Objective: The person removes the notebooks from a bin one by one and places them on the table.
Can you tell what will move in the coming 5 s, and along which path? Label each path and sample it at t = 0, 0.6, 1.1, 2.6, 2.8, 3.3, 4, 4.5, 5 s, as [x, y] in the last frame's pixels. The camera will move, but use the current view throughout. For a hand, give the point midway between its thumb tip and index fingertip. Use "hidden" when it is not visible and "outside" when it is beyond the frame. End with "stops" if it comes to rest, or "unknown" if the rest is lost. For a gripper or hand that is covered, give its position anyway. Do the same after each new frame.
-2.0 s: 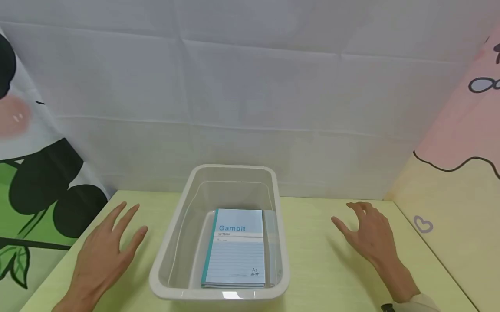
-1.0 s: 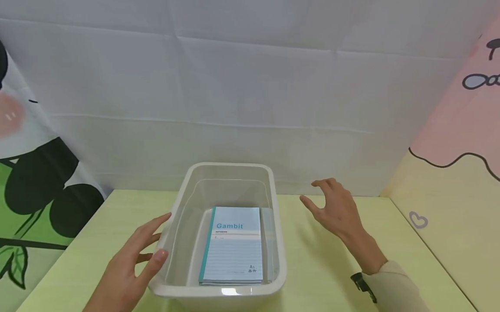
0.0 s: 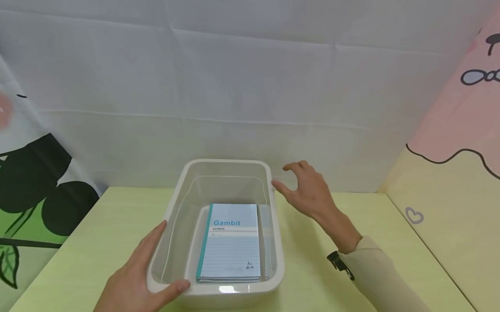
right hand: [271, 177] [255, 167] [234, 157] [193, 166] [196, 173] [201, 194] [202, 214] [202, 215] [202, 210]

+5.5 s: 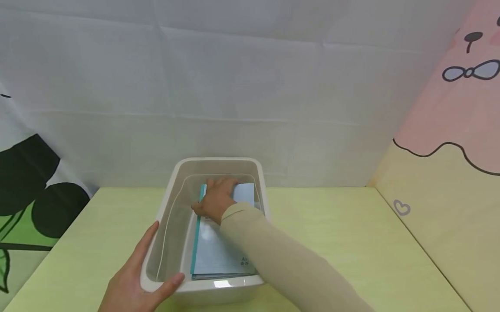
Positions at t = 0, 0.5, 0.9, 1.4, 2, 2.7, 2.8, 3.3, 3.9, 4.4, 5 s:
light blue Gambit notebook: [225, 227] [223, 205] [230, 186] [247, 168] [292, 179] [341, 213] [346, 216] [361, 224] [362, 227] [362, 233] [362, 233]
right hand: [197, 196] [195, 169] [199, 146] [215, 122] [259, 140] [306, 179] [310, 183] [323, 191] [324, 195] [320, 193] [299, 175]

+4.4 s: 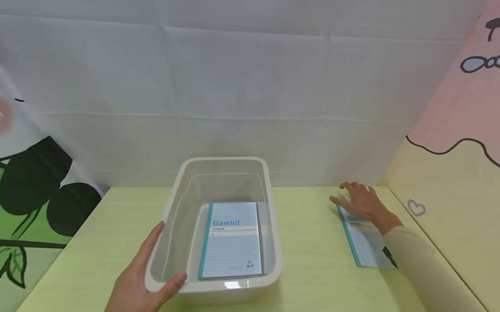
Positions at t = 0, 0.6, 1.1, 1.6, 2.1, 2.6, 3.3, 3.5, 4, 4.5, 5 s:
right hand: [328, 192] [306, 174] [286, 162] [259, 154] [236, 157] [216, 153] [195, 152] [194, 157] [191, 168] [197, 193] [207, 212]

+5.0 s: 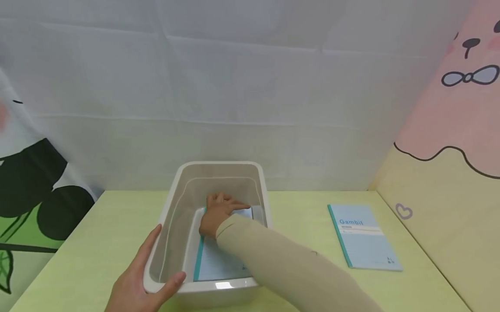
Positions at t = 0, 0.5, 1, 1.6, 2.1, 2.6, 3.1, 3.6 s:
light blue Gambit notebook: [227, 243] [227, 242] [227, 243] [227, 241] [226, 229] [227, 206] [240, 179] [274, 182]
right hand: [204, 211] [200, 219] [197, 222] [198, 220] [194, 197] [196, 171] [210, 135] [245, 142]

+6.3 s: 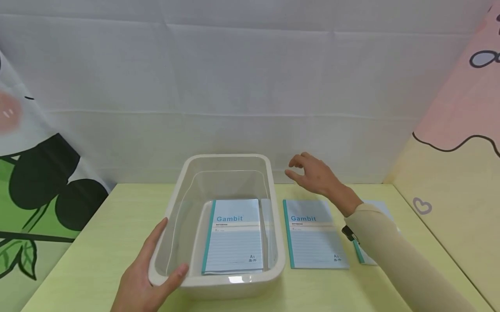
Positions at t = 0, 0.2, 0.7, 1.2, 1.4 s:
right hand: [281, 171] [275, 162] [250, 157] [226, 151] [217, 151]

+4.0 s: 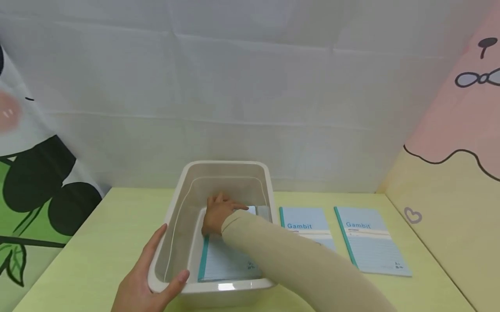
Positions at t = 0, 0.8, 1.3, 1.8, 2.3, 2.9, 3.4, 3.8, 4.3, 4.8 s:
light blue Gambit notebook: [230, 243] [232, 243] [231, 239] [229, 225] [230, 206] [238, 189] [255, 184] [283, 191] [320, 233] [329, 272]
right hand: [203, 217] [200, 215] [200, 211] [199, 196] [200, 174] [209, 152] [229, 137] [252, 144] [285, 189] [287, 229]

